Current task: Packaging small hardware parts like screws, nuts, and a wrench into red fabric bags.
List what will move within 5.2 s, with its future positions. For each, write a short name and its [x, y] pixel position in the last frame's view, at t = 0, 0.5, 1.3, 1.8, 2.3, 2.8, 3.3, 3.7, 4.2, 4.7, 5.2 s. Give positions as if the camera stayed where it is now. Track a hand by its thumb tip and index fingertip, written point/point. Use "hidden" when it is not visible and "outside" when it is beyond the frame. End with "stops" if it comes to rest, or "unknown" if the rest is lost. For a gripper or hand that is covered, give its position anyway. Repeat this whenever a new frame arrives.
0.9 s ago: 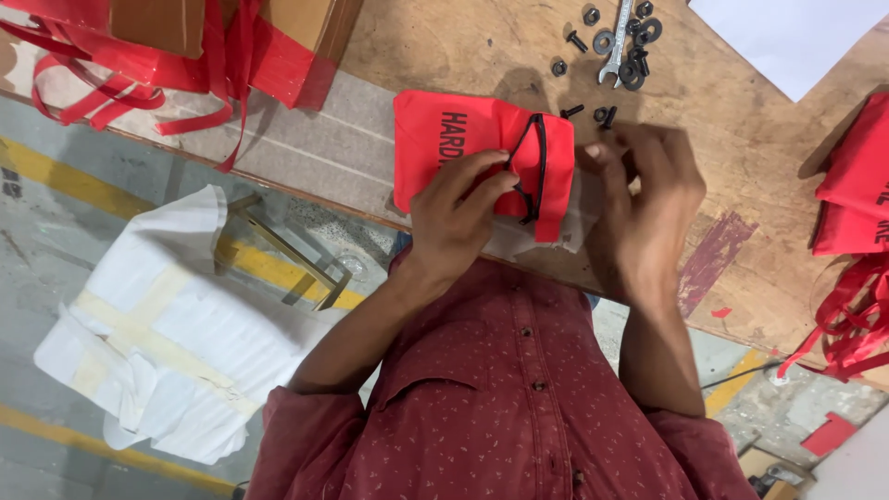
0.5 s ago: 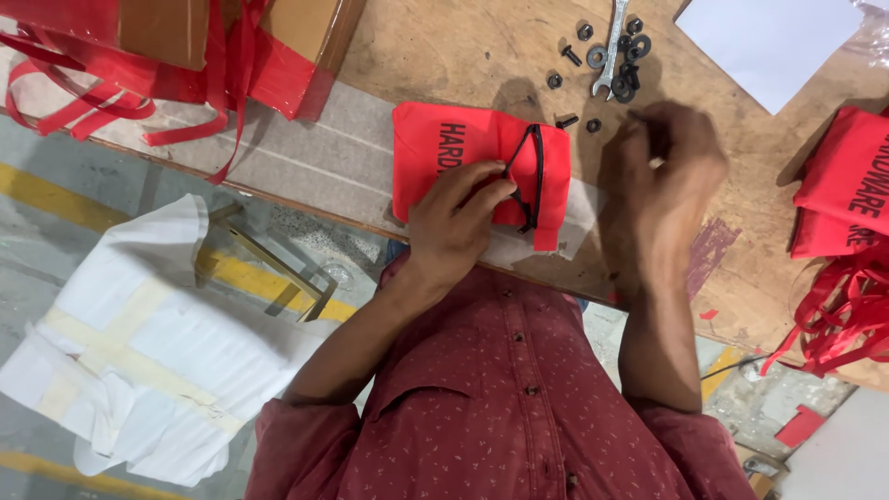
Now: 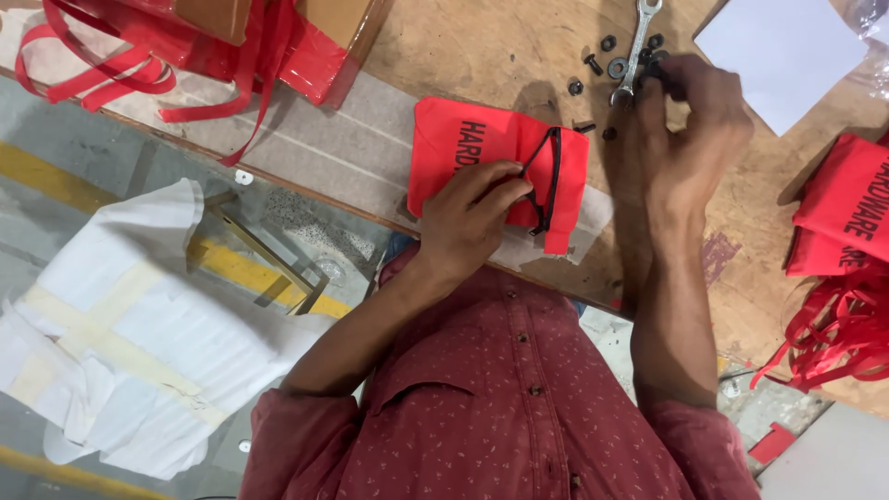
black nut: [608, 133] [608, 133] [608, 133] [608, 133] [608, 133] [608, 133] [581, 145] hidden hidden hidden [636, 142]
black nut: [575, 87] [575, 87] [575, 87] [575, 87] [575, 87] [575, 87] [575, 87] [575, 87] [592, 101] [610, 115] [629, 129]
black nut: [607, 43] [607, 43] [607, 43] [607, 43] [607, 43] [607, 43] [607, 43] [607, 43] [613, 67] [619, 92] [626, 116]
left hand: [501, 198]/[525, 182] [501, 200]/[524, 183] [507, 199]/[521, 183] [505, 198]/[516, 182] [504, 196]/[516, 181] [509, 193]/[517, 180] [494, 174]/[493, 165] [496, 177]/[495, 168] [496, 180]/[493, 169] stops
right hand: [663, 90]/[658, 73] [609, 86]/[609, 71] [573, 188]/[587, 168] [556, 176]/[564, 164] [620, 151]/[602, 126] [649, 155]/[636, 132] [606, 158]/[603, 137] [582, 132]/[586, 107] [602, 67]/[600, 58] [605, 56]/[596, 53] [726, 95]/[632, 93]

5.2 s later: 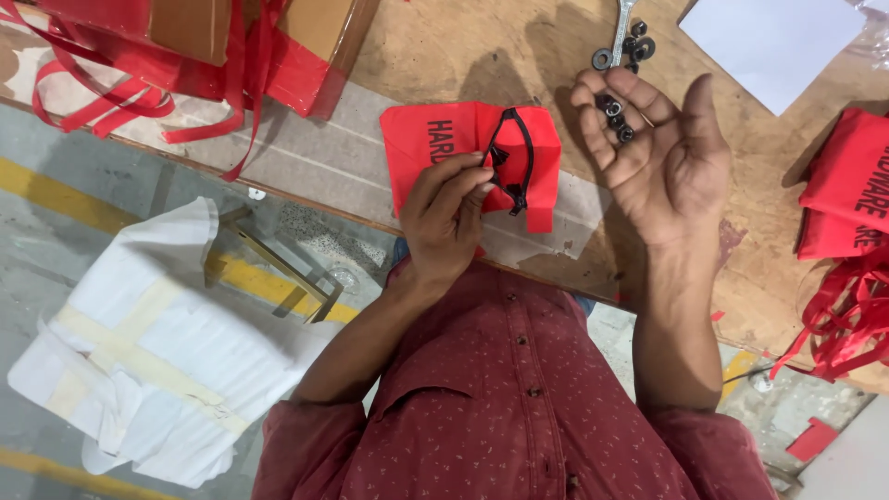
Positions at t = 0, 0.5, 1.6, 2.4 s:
black nut: [624, 133] [610, 154] hidden hidden
black nut: [615, 121] [599, 144] hidden hidden
black nut: [611, 108] [593, 131] hidden hidden
left hand: [489, 181]/[484, 170] [490, 180]/[486, 169] [490, 189]/[504, 177] [496, 192]/[501, 180]
right hand: [709, 80]/[614, 84] [714, 102]/[603, 109] [676, 76]/[671, 59] [673, 48]/[655, 19]

